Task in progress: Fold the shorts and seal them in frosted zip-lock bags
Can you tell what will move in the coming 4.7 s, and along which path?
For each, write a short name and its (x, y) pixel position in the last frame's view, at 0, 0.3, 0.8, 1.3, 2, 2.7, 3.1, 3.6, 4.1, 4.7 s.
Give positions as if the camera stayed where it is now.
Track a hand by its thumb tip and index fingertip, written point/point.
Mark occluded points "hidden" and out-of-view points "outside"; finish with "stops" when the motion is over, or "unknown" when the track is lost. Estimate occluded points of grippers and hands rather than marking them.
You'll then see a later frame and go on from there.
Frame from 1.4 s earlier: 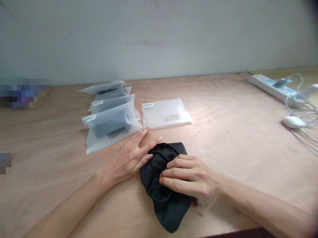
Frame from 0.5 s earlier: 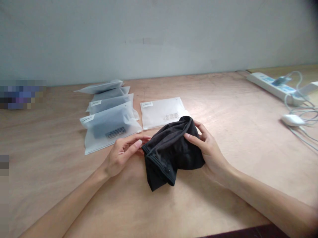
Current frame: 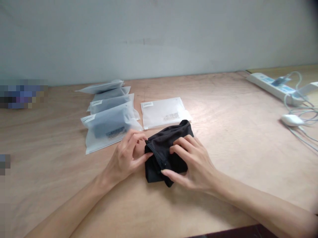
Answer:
black shorts: (168, 151) (168, 151) (169, 150) (163, 146) (161, 144) (159, 142) (161, 145) (169, 182) (171, 179) (170, 179)
left hand: (149, 149)/(147, 141) (152, 168)/(156, 165) (151, 171)/(158, 161) (134, 151)/(133, 157) (126, 144)/(130, 137) (123, 132)/(122, 131) (115, 144)/(113, 143) (111, 175)/(136, 170) (146, 178)/(159, 151) (146, 177)/(156, 148)
right hand: (167, 166)/(173, 156) (174, 159)/(172, 156) (186, 140)/(181, 128) (189, 133)/(193, 132) (195, 134)/(191, 115) (197, 123)/(196, 122) (214, 125)/(212, 125) (245, 184)/(206, 180) (183, 154)/(176, 146) (180, 160)/(173, 133)

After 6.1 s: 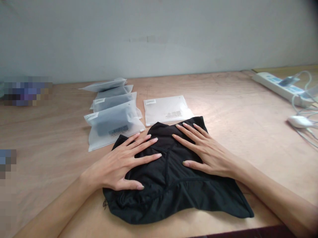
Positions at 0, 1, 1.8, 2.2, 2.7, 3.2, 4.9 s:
black shorts: (171, 173) (173, 172) (172, 174) (173, 174) (172, 173) (172, 172) (179, 153)
left hand: (145, 190)/(162, 156) (139, 182)/(133, 179) (138, 212)/(123, 183) (137, 196)/(126, 183) (122, 226)/(127, 196) (133, 208)/(129, 190) (119, 146)/(121, 136)

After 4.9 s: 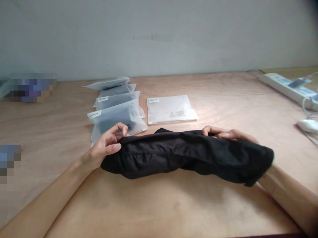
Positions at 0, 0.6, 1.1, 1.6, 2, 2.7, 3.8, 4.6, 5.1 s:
black shorts: (183, 154) (171, 145) (171, 144) (171, 143) (171, 143) (174, 144) (180, 150) (185, 157) (157, 162)
left hand: (122, 145)/(124, 135) (134, 136)/(134, 130) (142, 151)/(151, 133) (144, 159)/(153, 138) (144, 160)/(154, 139) (145, 162)/(156, 142) (145, 178)/(159, 151) (146, 161)/(160, 153) (140, 172)/(140, 128)
right hand: (214, 139)/(209, 143) (206, 130)/(207, 119) (197, 143)/(189, 129) (190, 149)/(182, 131) (194, 143)/(185, 129) (199, 131)/(200, 123) (205, 132)/(201, 119) (202, 142)/(194, 121) (165, 152)/(160, 123)

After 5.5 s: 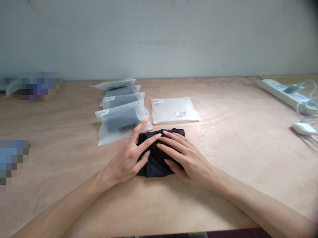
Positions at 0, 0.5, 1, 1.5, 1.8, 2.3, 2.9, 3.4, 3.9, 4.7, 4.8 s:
black shorts: (160, 155) (164, 151) (167, 150) (170, 148) (172, 148) (169, 146) (165, 153) (171, 149) (173, 146) (172, 158) (170, 161)
frosted zip-lock bag: (174, 110) (174, 110) (174, 110) (174, 110) (174, 110) (174, 110) (174, 110) (174, 110) (174, 110) (171, 122) (171, 122)
left hand: (148, 150)/(160, 134) (155, 164)/(165, 143) (145, 160)/(166, 147) (154, 161)/(166, 145) (149, 161)/(165, 148) (154, 157)/(165, 141) (157, 168)/(165, 143) (160, 171)/(167, 144) (156, 144)/(163, 127) (156, 139)/(157, 134) (155, 139)/(157, 135)
right hand: (169, 160)/(156, 145) (176, 157)/(164, 142) (185, 149)/(171, 139) (183, 142)/(181, 124) (189, 140)/(184, 124) (186, 157)/(184, 140) (170, 184)/(171, 172) (181, 155)/(169, 143) (183, 154)/(172, 144) (185, 167)/(169, 155) (184, 168)/(169, 157)

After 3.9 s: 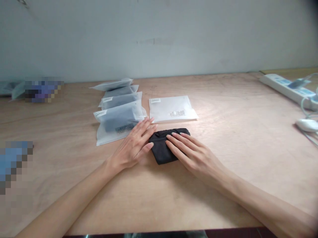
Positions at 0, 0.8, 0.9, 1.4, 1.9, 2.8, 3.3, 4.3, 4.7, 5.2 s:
black shorts: (168, 145) (167, 157) (166, 160) (165, 158) (161, 165) (160, 171) (163, 161) (170, 151) (174, 145) (172, 146)
frosted zip-lock bag: (172, 109) (168, 121) (168, 121) (170, 123) (170, 124) (169, 127) (170, 127) (170, 128) (171, 136) (170, 137)
left hand: (152, 143)/(159, 127) (152, 139)/(153, 134) (151, 139)/(154, 135) (149, 138)/(153, 136) (150, 140)/(152, 139) (152, 144)/(155, 141) (151, 145)/(158, 140) (150, 148)/(152, 151) (157, 158)/(154, 164) (156, 157)/(151, 166)
right hand: (178, 154)/(167, 144) (181, 166)/(165, 154) (179, 167)/(164, 157) (177, 164)/(162, 156) (173, 176)/(158, 171) (177, 182)/(160, 175) (175, 157)/(163, 146) (184, 149)/(171, 137) (192, 146)/(179, 132) (184, 149)/(174, 139)

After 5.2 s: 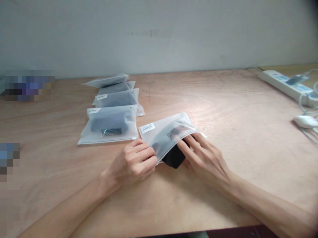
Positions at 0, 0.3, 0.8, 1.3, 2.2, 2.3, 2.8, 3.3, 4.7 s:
black shorts: (171, 145) (168, 139) (167, 132) (167, 129) (169, 132) (169, 131) (169, 131) (166, 121) (196, 115)
frosted zip-lock bag: (170, 136) (169, 136) (170, 132) (171, 129) (172, 133) (171, 133) (171, 132) (167, 121) (198, 115)
left hand: (155, 157)/(150, 166) (154, 159)/(150, 168) (147, 146)/(144, 156) (143, 142)/(141, 149) (152, 158)/(153, 161) (154, 160)/(155, 165) (153, 156)/(154, 163) (142, 133)/(140, 139) (148, 143)/(155, 140)
right hand: (185, 148)/(174, 138) (183, 148)/(174, 141) (174, 155)/(170, 138) (182, 148)/(173, 139) (171, 172)/(159, 164) (171, 171)/(160, 163) (175, 162)/(169, 161) (191, 135)/(190, 139) (199, 127)/(187, 115)

